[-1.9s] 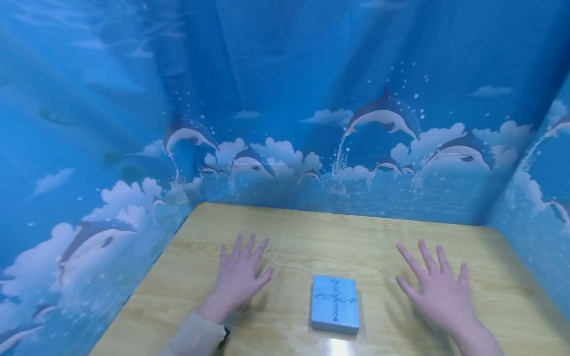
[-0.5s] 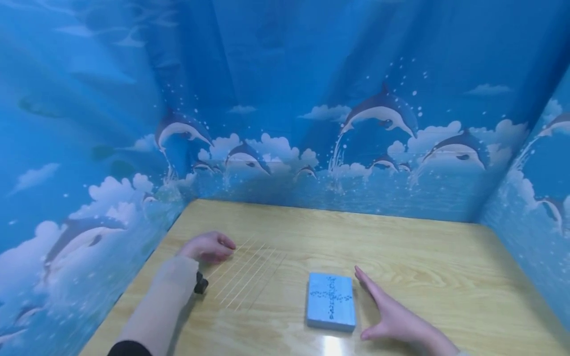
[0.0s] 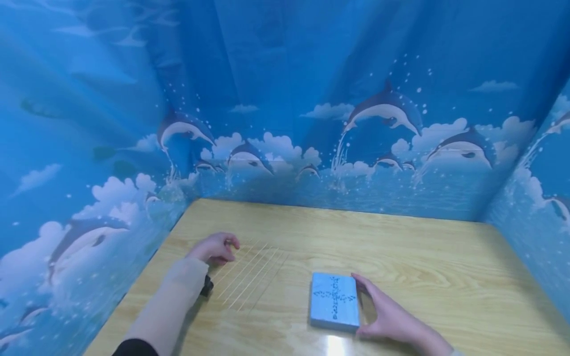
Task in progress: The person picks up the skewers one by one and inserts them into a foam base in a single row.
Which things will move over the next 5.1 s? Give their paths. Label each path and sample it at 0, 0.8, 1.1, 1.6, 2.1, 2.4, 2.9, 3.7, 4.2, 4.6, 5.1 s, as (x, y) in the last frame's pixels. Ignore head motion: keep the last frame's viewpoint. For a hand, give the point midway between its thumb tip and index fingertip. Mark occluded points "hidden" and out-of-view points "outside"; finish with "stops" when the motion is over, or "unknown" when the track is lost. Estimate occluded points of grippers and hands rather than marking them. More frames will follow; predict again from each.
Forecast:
thin bamboo skewer: (226, 266) (251, 229) (299, 220) (348, 254) (359, 268) stops
left hand: (235, 256) (251, 229) (299, 235) (349, 260) (360, 273) (360, 276) (359, 276) (280, 229) (238, 222) (233, 238) (239, 248)

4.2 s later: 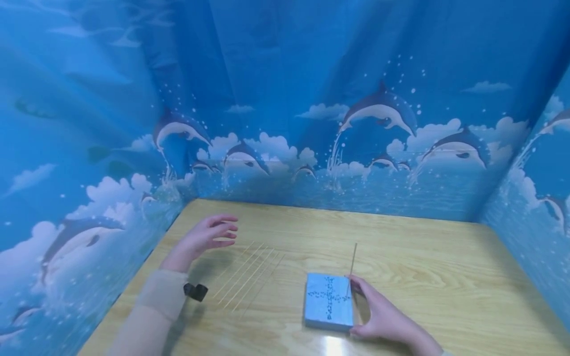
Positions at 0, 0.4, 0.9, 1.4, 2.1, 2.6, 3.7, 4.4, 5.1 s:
thin bamboo skewer: (231, 267) (231, 267) (231, 267) (231, 267) (231, 267) (228, 266) (279, 232) (331, 264) (342, 267)
left hand: (233, 222) (228, 238) (235, 248) (237, 254) (236, 258) (233, 259) (280, 239) (331, 268) (343, 271)

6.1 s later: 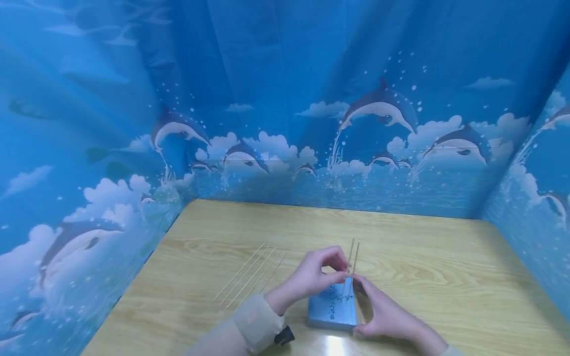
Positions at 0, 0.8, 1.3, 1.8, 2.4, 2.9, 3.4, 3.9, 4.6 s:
thin bamboo skewer: (240, 271) (240, 271) (240, 271) (240, 271) (240, 271) (240, 271) (240, 271) (240, 270) (240, 256)
left hand: (348, 273) (348, 278) (340, 269) (276, 238) (248, 248) (243, 259) (246, 267) (243, 267) (242, 252)

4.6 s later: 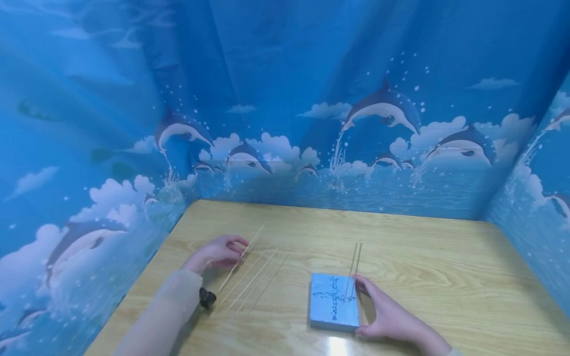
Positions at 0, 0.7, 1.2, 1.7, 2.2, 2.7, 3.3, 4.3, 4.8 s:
thin bamboo skewer: (242, 256) (282, 227) (319, 246) (338, 255) (342, 259) (342, 266) stops
left hand: (244, 253) (281, 235) (319, 250) (338, 262) (341, 264) (343, 271) (345, 273) (345, 277) (345, 278)

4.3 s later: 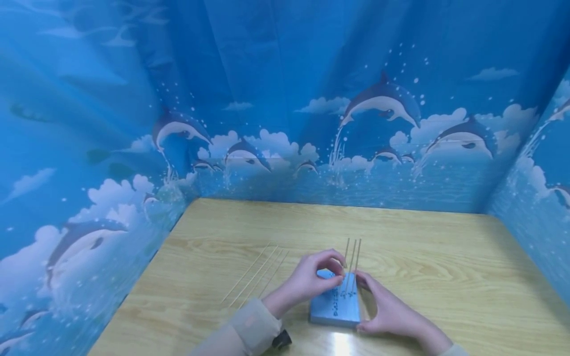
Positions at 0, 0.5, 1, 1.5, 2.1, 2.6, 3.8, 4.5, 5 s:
thin bamboo skewer: (245, 275) (245, 275) (245, 275) (245, 275) (245, 275) (245, 275) (245, 275) (245, 271) (246, 254)
left hand: (345, 273) (345, 275) (332, 260) (271, 224) (251, 242) (250, 252) (254, 264) (249, 263) (249, 239)

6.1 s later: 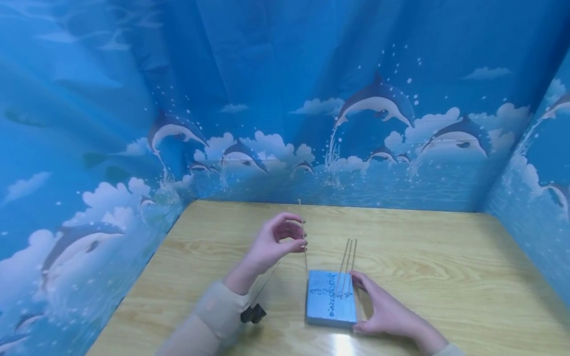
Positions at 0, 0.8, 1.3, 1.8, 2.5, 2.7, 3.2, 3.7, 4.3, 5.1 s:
thin bamboo skewer: (304, 238) (330, 254) (331, 258) (334, 264) stops
left hand: (304, 233) (331, 252) (332, 256) (335, 263) (336, 265) (336, 266) (336, 268) (330, 263) (270, 241) (253, 254)

